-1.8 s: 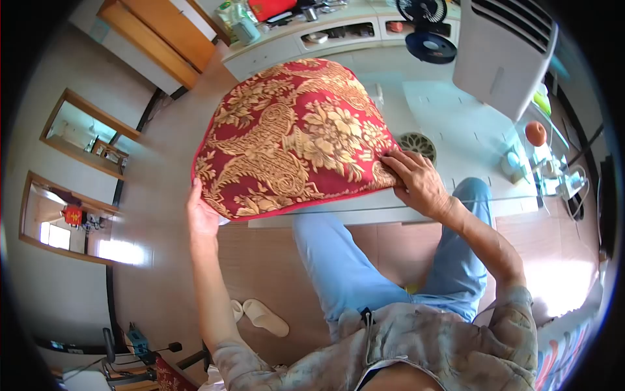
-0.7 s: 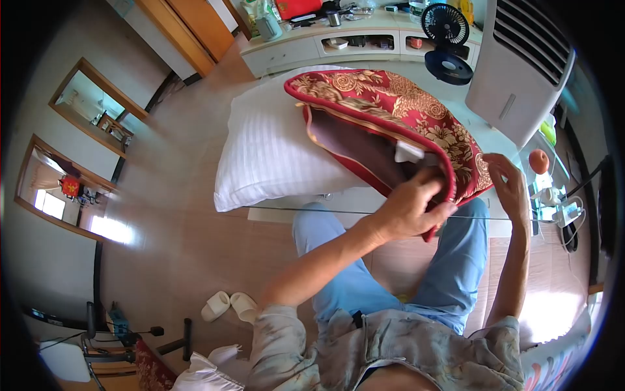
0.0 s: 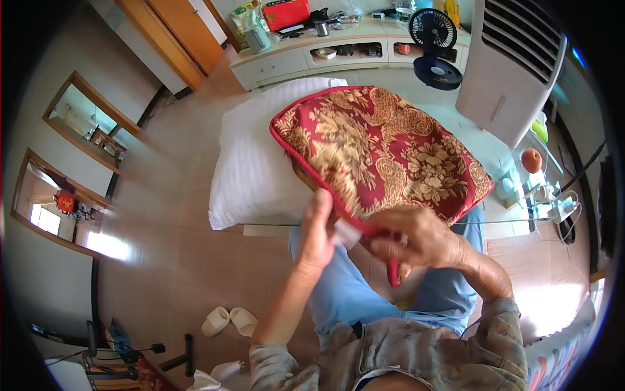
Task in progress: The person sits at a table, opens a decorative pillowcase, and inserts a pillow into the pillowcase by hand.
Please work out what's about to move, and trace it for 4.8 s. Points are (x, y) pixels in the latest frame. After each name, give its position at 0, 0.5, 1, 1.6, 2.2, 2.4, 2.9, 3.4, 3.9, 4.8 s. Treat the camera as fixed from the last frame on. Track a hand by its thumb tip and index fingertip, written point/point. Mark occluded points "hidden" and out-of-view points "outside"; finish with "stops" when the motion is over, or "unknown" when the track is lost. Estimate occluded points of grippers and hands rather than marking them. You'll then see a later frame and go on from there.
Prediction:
red and gold floral pillowcase: (381, 161) (371, 179) (291, 133) (283, 164) (283, 162) (275, 161) (291, 162) (329, 188) (331, 192) (315, 193)
left hand: (323, 192)/(341, 182) (296, 155)/(300, 140) (155, 59)/(191, 58) (197, 175)/(207, 178) (195, 172)/(197, 169) (178, 155)/(176, 157) (218, 162)/(216, 163) (257, 211)/(250, 193) (243, 158)/(235, 157) (207, 182)/(216, 166)
right hand: (383, 238)/(378, 221) (429, 142)/(439, 138) (417, 65)/(407, 71) (348, 94)/(341, 105) (357, 107)/(339, 110) (332, 136)/(332, 125) (332, 94)/(326, 110) (393, 134)/(385, 138) (404, 104)/(397, 116) (472, 76)/(457, 74)

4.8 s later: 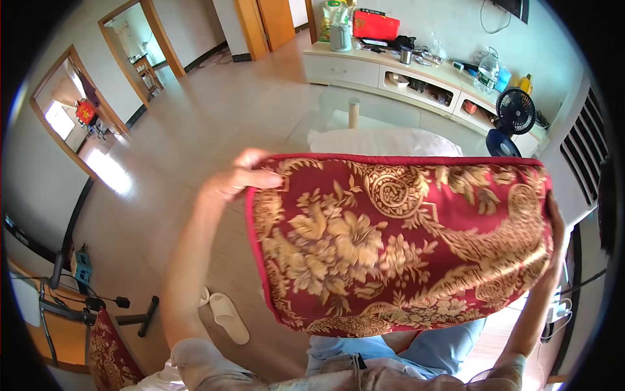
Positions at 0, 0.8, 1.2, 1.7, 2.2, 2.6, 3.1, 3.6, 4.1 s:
red and gold floral pillowcase: (395, 242) (386, 234) (395, 234) (420, 238) (426, 241) (492, 262) (512, 167) (525, 198) (459, 196)
left hand: (280, 179)/(291, 161) (319, 141)/(309, 147) (307, 155)/(303, 162) (298, 247)/(300, 242) (297, 221)/(287, 205) (467, 212)/(510, 179) (466, 76)/(445, 58) (435, 23)/outside unknown
right hand: (553, 190)/(541, 181) (452, 160)/(456, 168) (479, 174)/(470, 180) (484, 261)/(481, 249) (491, 282)/(494, 272) (518, 285)/(522, 258) unknown

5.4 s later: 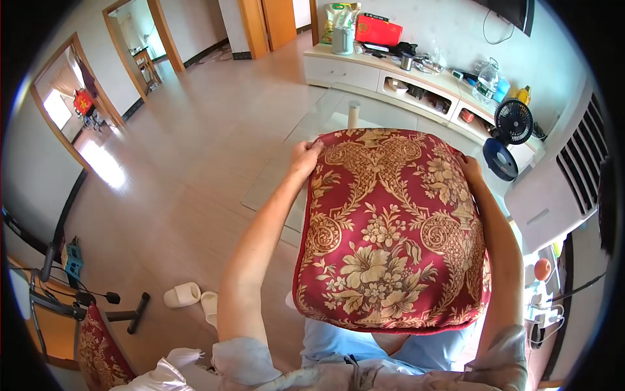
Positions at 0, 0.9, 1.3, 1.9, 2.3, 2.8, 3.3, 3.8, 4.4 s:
red and gold floral pillowcase: (391, 230) (386, 240) (424, 251) (436, 256) (468, 266) (475, 267) (484, 271) (283, 116) (203, 258)
white pillow: (291, 299) (291, 299) (291, 299) (291, 299) (291, 299) (291, 299) (291, 299) (291, 299) (393, 230)
left hand: (321, 142)/(319, 149) (304, 147)/(299, 150) (384, 149)/(371, 134) (387, 163)/(372, 150) (420, 344)/(455, 304) (416, 315)/(429, 300) (467, 300)/(472, 272) (171, 23)/(180, 22) (171, 122)/(174, 116)
right hand: (455, 154)/(459, 160) (469, 189)/(457, 194) (488, 269)/(474, 255) (495, 312)/(485, 302) (474, 318)/(501, 293) (497, 294)/(502, 281) (508, 266)/(508, 245) (494, 221)/(490, 213) (449, 166)/(450, 173)

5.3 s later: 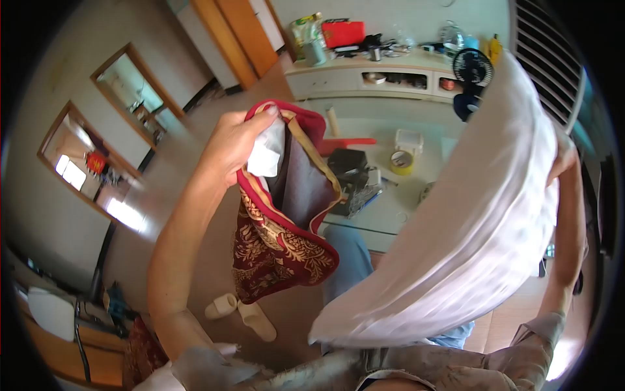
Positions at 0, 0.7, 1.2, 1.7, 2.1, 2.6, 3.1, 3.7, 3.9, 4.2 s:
red and gold floral pillowcase: (283, 210) (427, 122) (428, 152) (437, 158) (437, 161) (427, 161) (426, 162) (419, 151) (416, 147) (395, 146)
white pillow: (474, 225) (452, 224) (432, 232) (435, 238) (433, 242) (437, 236) (436, 246) (440, 233) (436, 227) (436, 214)
left hand: (273, 107)/(280, 121) (448, 148)/(445, 132) (424, 181)/(427, 168) (409, 177)/(411, 169) (393, 171)/(397, 163) (396, 183)/(397, 175) (393, 185)/(398, 178) (391, 175)/(401, 163) (394, 169)/(402, 160) (385, 160)/(387, 150)
right hand: (537, 179)/(520, 114) (440, 145)/(452, 146) (467, 169)/(468, 168) (482, 183)/(481, 176) (487, 185)/(485, 178) (486, 192)/(486, 186) (359, 301)/(349, 274) (397, 256)/(390, 219) (419, 241)/(416, 201) (437, 215)/(425, 179)

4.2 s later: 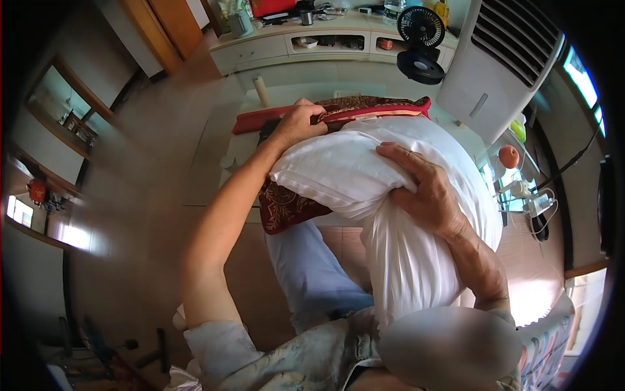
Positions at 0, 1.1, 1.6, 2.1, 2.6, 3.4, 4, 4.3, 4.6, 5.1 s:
red and gold floral pillowcase: (337, 110) (315, 107) (329, 181) (343, 159) (343, 161) (318, 151) (346, 154) (338, 158) (337, 158) (305, 137)
white pillow: (405, 195) (407, 173) (425, 171) (444, 126) (442, 127) (427, 129) (436, 139) (430, 145) (430, 151) (421, 169)
left hand: (326, 129)/(327, 117) (328, 101)/(356, 115) (332, 103)/(330, 97) (329, 91)/(311, 88) (336, 93)/(339, 90) (370, 114)/(352, 123) (354, 96)/(343, 112) (343, 111)/(337, 112) (339, 96)/(332, 89) (327, 165)/(324, 147)
right hand: (402, 192)/(383, 151) (349, 202)/(319, 141) (378, 129)/(361, 81) (423, 66)/(409, 19) (424, 68)/(409, 18) (409, 70)/(388, 21) (403, 74)/(381, 26) (397, 83)/(362, 43) (389, 102)/(358, 74) (361, 207)/(339, 190)

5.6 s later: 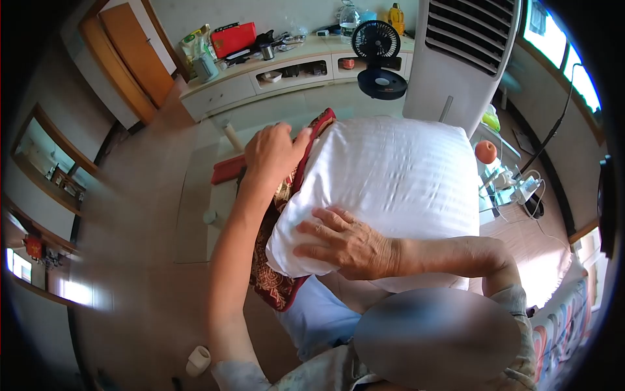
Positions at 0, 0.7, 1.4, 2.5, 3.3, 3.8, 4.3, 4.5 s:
red and gold floral pillowcase: (275, 205) (268, 206) (278, 223) (294, 232) (254, 225) (267, 224) (244, 236) (247, 236)
white pillow: (386, 195) (395, 221) (395, 257) (398, 251) (375, 241) (406, 226) (348, 230) (345, 228)
left hand: (306, 129)/(289, 133) (328, 169)/(319, 156) (365, 186)/(365, 174) (312, 172)/(309, 172) (266, 144)/(259, 143) (248, 142)/(244, 155) (297, 116)/(298, 116) (294, 135)/(296, 130)
right hand: (332, 259)/(302, 249) (359, 149)/(368, 135) (357, 208)/(342, 184) (382, 200)/(376, 164) (462, 193)/(456, 178) (502, 178)/(490, 144) (328, 177)/(313, 147) (320, 158)/(322, 127)

